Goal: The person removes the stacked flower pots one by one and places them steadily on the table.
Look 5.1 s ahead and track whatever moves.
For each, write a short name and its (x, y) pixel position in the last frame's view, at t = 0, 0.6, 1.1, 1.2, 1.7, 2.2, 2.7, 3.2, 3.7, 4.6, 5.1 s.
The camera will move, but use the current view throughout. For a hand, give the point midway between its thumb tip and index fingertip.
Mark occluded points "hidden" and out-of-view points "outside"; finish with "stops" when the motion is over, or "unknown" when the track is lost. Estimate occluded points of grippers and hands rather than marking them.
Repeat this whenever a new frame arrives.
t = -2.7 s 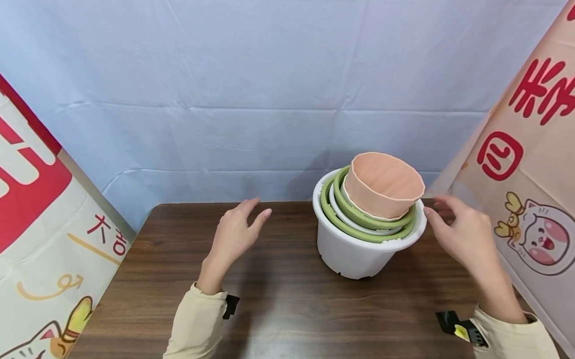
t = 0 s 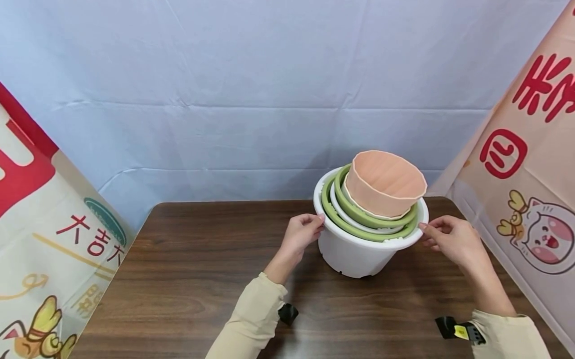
peach ribbed flower pot: (385, 184) (385, 184) (385, 184) (385, 184) (385, 184) (385, 184) (385, 185) (385, 184) (385, 184) (391, 180) (401, 173)
right hand: (428, 226) (437, 212) (437, 187) (436, 186) (433, 183) (428, 183) (428, 184) (429, 184) (430, 183) (441, 176) (458, 167)

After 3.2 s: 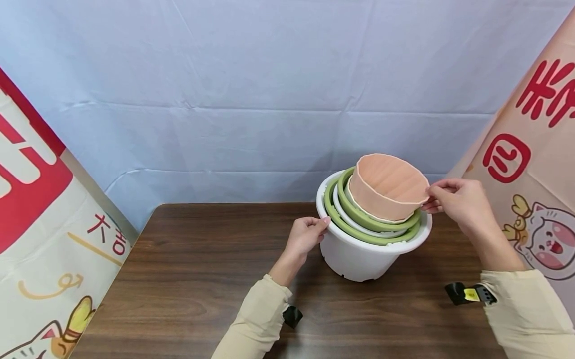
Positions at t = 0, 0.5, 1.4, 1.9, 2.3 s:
peach ribbed flower pot: (389, 187) (389, 188) (395, 183) (407, 176) (422, 165)
right hand: (432, 188) (434, 187) (445, 180) (462, 171) (480, 162)

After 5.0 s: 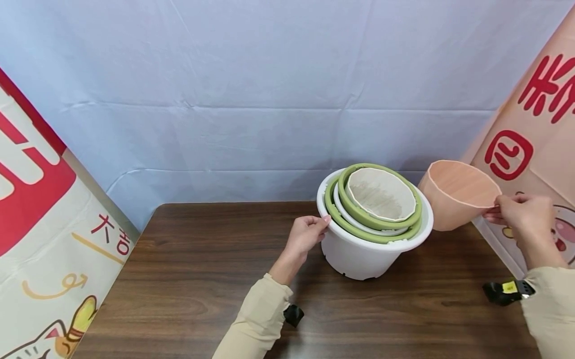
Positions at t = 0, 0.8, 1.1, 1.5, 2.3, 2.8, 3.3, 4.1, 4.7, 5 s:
peach ribbed flower pot: (457, 194) (440, 214) (438, 217) (437, 218) (437, 217) (436, 213) (434, 209) (436, 213) stops
right hand: (501, 201) (473, 222) (467, 224) (461, 226) (457, 225) (452, 222) (444, 220) (450, 217) (451, 203) (448, 195)

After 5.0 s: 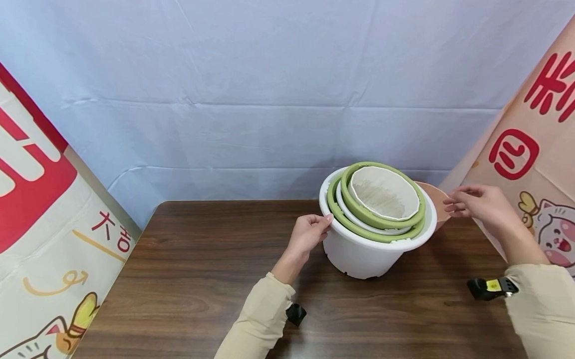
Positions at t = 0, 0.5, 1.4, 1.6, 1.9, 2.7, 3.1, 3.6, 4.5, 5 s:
right hand: (452, 195) (444, 188) (426, 190) (424, 191) (422, 190) (420, 193) (418, 193) (421, 194) (425, 191) (427, 191)

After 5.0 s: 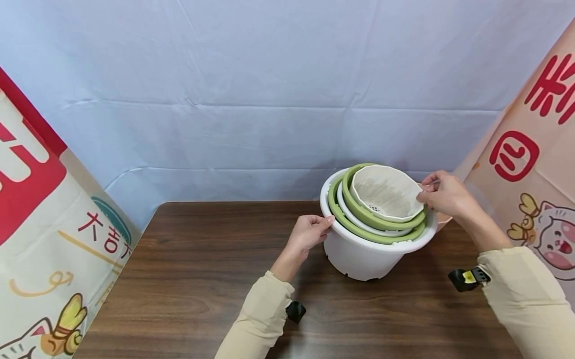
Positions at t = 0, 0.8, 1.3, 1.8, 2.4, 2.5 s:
cream ribbed flower pot: (387, 193) (388, 194) (389, 193) (390, 191) (399, 186) hidden
right hand: (426, 191) (427, 187) (428, 187) (431, 184) (443, 179) unknown

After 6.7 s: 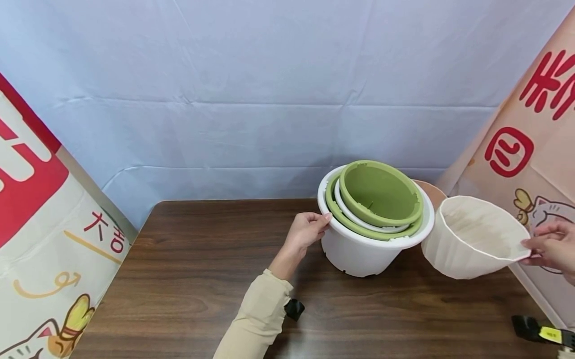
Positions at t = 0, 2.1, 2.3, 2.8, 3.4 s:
cream ribbed flower pot: (473, 237) (450, 256) stops
right hand: (531, 237) (494, 256) (497, 254) (498, 243) (466, 227)

